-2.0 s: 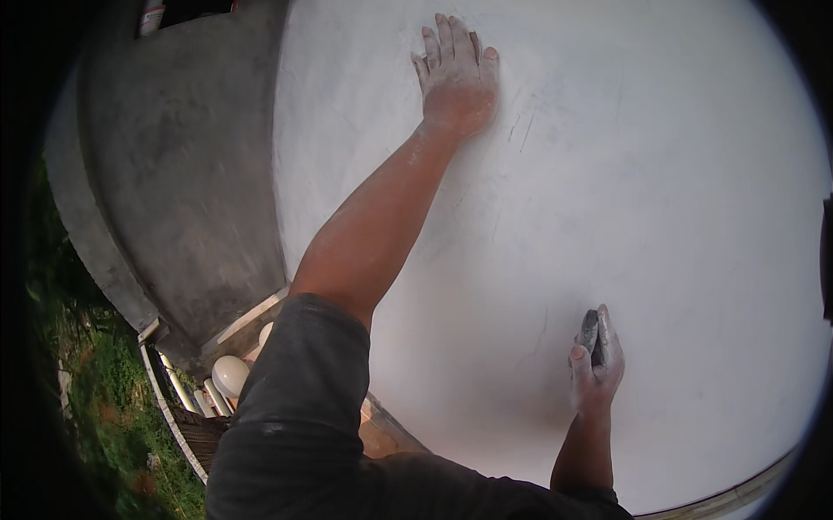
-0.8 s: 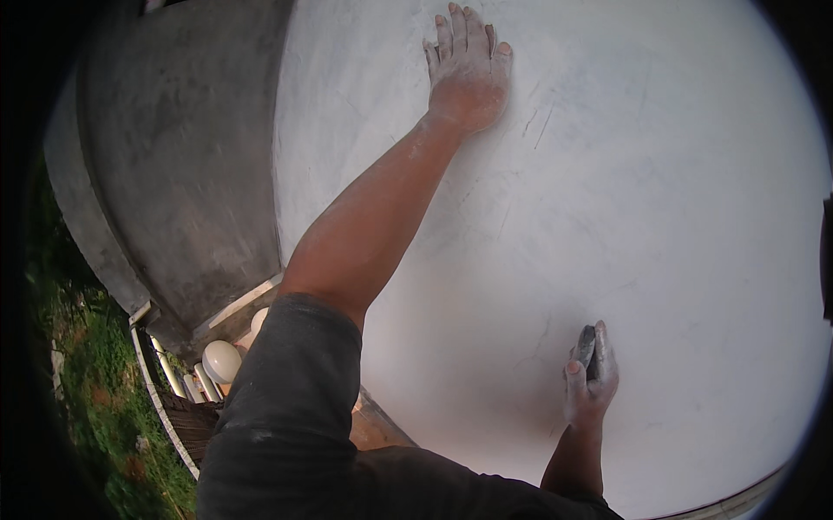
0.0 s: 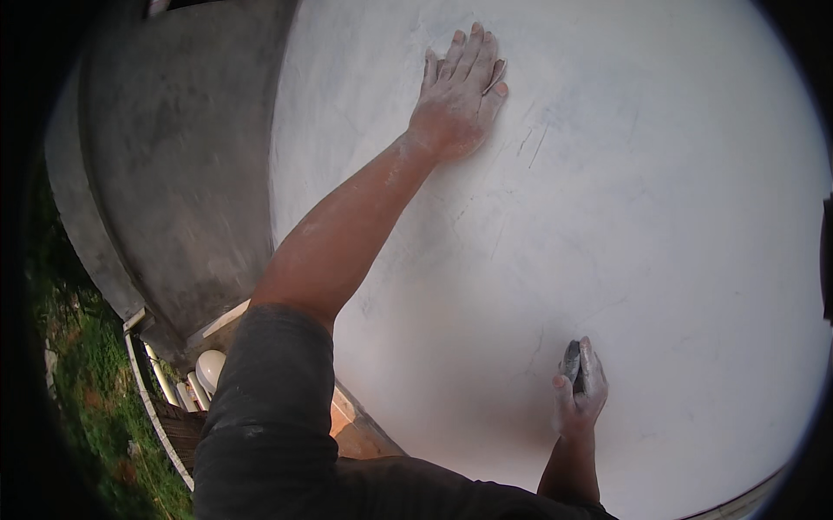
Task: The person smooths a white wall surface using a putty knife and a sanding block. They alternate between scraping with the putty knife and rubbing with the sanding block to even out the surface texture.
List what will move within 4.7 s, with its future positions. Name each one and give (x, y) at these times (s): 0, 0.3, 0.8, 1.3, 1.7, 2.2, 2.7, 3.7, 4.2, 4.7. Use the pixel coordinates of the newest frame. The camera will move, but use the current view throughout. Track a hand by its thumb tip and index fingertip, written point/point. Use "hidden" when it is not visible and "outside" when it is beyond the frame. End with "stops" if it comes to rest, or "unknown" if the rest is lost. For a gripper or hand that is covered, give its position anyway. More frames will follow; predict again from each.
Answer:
reddish sandpaper block: (469, 65) (480, 62) (538, 63) (524, 29) (512, 4) (535, 42) (534, 85) (536, 133) (503, 61) (590, 117)
left hand: (505, 88)/(488, 38) (522, 89)/(506, 36) (564, 82)/(559, 30) (524, 5)/outside (564, 40)/outside (566, 70)/(552, 23) (568, 107)/(547, 53) (566, 153)/(544, 91) (547, 99)/(534, 54) (593, 120)/(590, 63)
right hand: (553, 374)/(574, 342) (555, 377)/(577, 343) (557, 379)/(578, 346) (553, 379)/(580, 345) (552, 377)/(578, 343) (554, 377)/(580, 344) (557, 374)/(578, 342) (566, 385)/(582, 354) (570, 385)/(586, 354) (564, 382)/(578, 353)

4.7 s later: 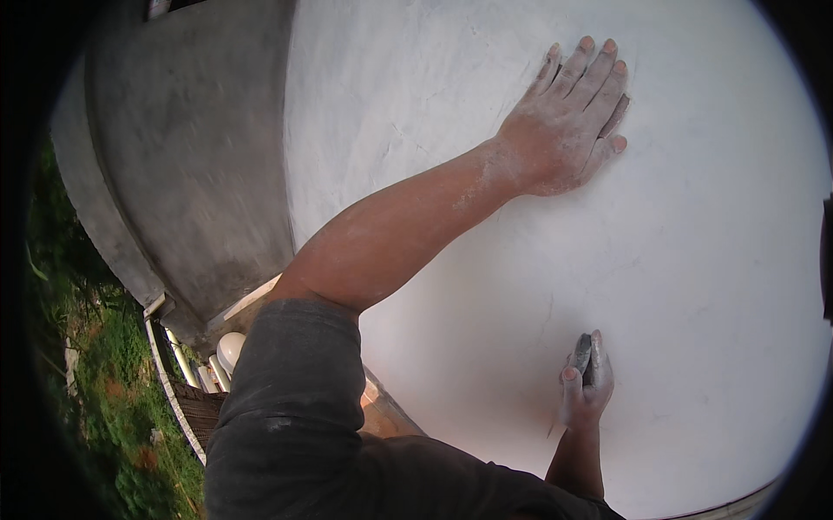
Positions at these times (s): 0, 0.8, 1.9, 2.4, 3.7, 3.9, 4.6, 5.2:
reddish sandpaper block: (587, 88) (513, 79) (435, 55) (545, 178) (412, 67) (536, 185) (563, 112) (490, 86)
putty knife: (579, 363) (579, 368) (583, 379) (583, 371) (576, 364) (578, 360) (584, 361) (585, 361)
left hand: (591, 92)/(581, 32) (551, 110)/(530, 49) (512, 80)/(431, 33) (569, 233)/(546, 123) (495, 94)/(427, 52) (560, 211)/(517, 110) (601, 161)/(566, 53) (556, 129)/(484, 50)
right hand: (566, 368)/(584, 338) (560, 376)/(583, 342) (587, 376)/(608, 333) (581, 372)/(606, 329) (571, 356)/(597, 328) (565, 358)/(590, 331) stops

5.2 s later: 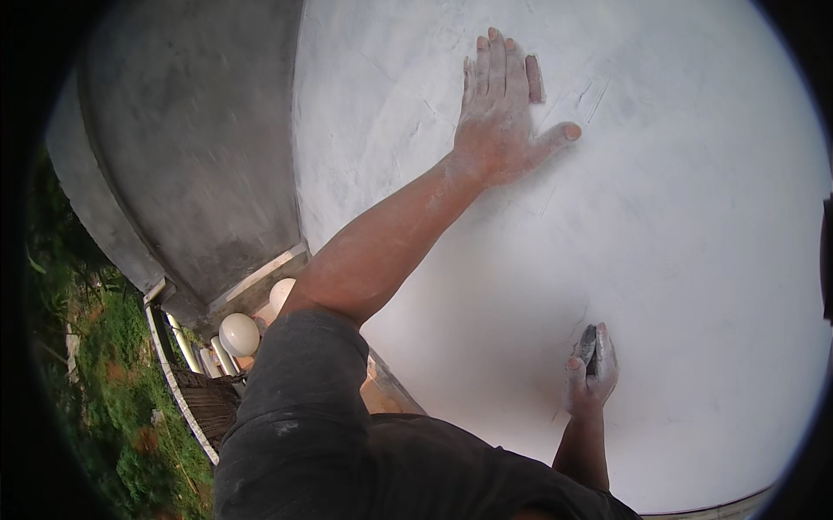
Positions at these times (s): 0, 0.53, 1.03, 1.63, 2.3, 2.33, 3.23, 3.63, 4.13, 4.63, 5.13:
reddish sandpaper block: (508, 81) (428, 54) (502, 153) (407, 86) (485, 194) (470, 167) (444, 249) hidden hidden hidden hidden
putty knife: (584, 354) (585, 355) (583, 354) (584, 359) (582, 360) (582, 360) (570, 350) (560, 291) (532, 302) (538, 306) (532, 286)
left hand: (572, 128)/(503, 42) (525, 109)/(455, 43) (539, 187)/(483, 100) (485, 126)/(414, 80) (523, 213)/(482, 156) (505, 186)/(465, 138) (428, 230)/(442, 235) (486, 297)/(487, 291) (504, 339)/(506, 320) (509, 333)/(509, 310) (502, 325)/(497, 304)
right hand: (570, 356)/(592, 326) (570, 357)/(595, 326) (574, 353)/(596, 327) (575, 355)/(601, 331) (569, 359)/(594, 332) (569, 359)/(593, 332) (578, 380)/(633, 342) (546, 333)/(576, 329) (517, 353)/(543, 331) (544, 327)/(549, 305) (535, 321)/(543, 304)

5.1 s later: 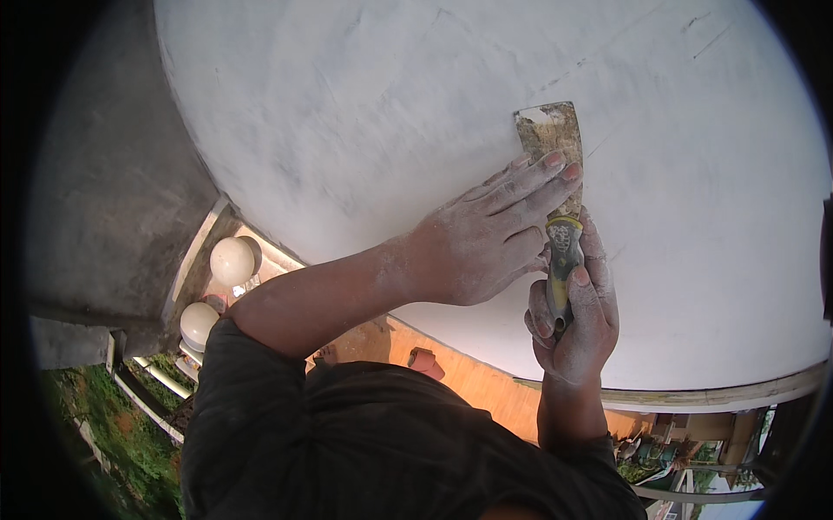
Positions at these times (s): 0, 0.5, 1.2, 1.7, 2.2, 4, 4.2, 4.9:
reddish sandpaper block: hidden hidden hidden hidden hidden (422, 26) (503, 117) (429, 18)
putty knife: (562, 220) (564, 189) (561, 185) (538, 137) (491, 85) (628, 298) (620, 293) (527, 263)
left hand: (534, 275)/(526, 252) (536, 248)/(528, 223) (526, 227)/(510, 203) (503, 193)/(503, 174) (479, 148)/(472, 136) (488, 69)/outside (502, 96)/(493, 24) (479, 65)/(468, 2)
right hand: (587, 276)/(570, 235) (592, 246)/(579, 200) (581, 215)/(580, 169) (562, 179)/(561, 135) (519, 129)/(520, 89) (592, 319)/(612, 304) (587, 319)/(607, 281) (529, 287)/(546, 273)

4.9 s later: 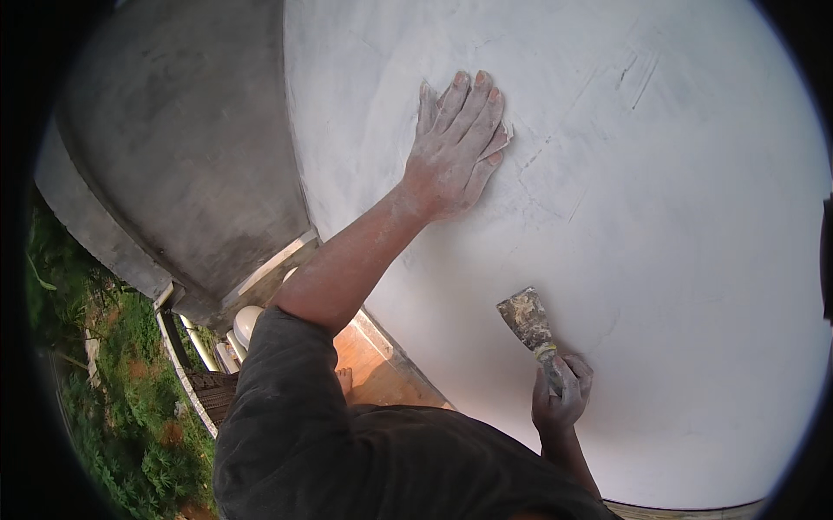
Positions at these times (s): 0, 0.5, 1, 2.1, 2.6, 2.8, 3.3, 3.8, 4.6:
reddish sandpaper block: (470, 120) (514, 201) (462, 88) (542, 158) outside outside (585, 46) outside (445, 105)
putty knife: (543, 347) (595, 355) (614, 357) (602, 353) stops
left hand: (507, 160)/(500, 106) (520, 220)/(535, 177) (527, 160)/(525, 109) (550, 159)/(570, 116) (547, 52)/outside (540, 29)/outside (585, 33)/outside (500, 17)/outside (451, 105)/(439, 57)
right hand: (541, 370)/(556, 358) (606, 394)/(648, 386) (643, 365)/(662, 362) (627, 366)/(651, 358) (625, 364)/(647, 357) (625, 363)/(643, 356) (625, 360)/(632, 359) (617, 365)/(645, 354) (630, 360)/(636, 359)

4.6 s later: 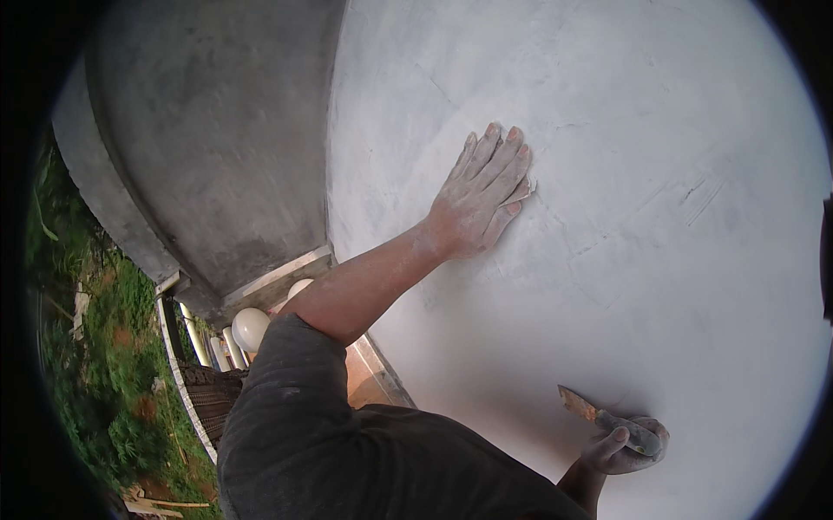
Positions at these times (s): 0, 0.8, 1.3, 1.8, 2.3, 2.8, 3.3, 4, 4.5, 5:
reddish sandpaper block: (501, 169) (460, 121) (542, 252) (540, 294) (460, 160) (491, 205) (533, 318) (492, 268) (501, 351) (477, 313)
putty knife: (603, 419) (601, 419) (601, 417) (593, 418) (588, 420) (590, 422) (591, 422) (587, 424) stops
left hand: (508, 170)/(503, 117) (498, 162)/(485, 115) (554, 283)/(557, 234) (549, 295)/(558, 250) (514, 202)/(499, 153) (530, 246)/(515, 195) (539, 302)/(534, 257) (519, 295)/(500, 254) (514, 337)/(500, 298) (491, 310)/(469, 275)
right hand: (628, 429)/(632, 426) (626, 431)/(627, 424) (615, 431)/(632, 423) (620, 431)/(626, 417) (613, 436)/(650, 415) (609, 437)/(643, 418) (608, 435)/(645, 418) (607, 437)/(628, 420) (606, 436)/(609, 425) (608, 435)/(604, 426)

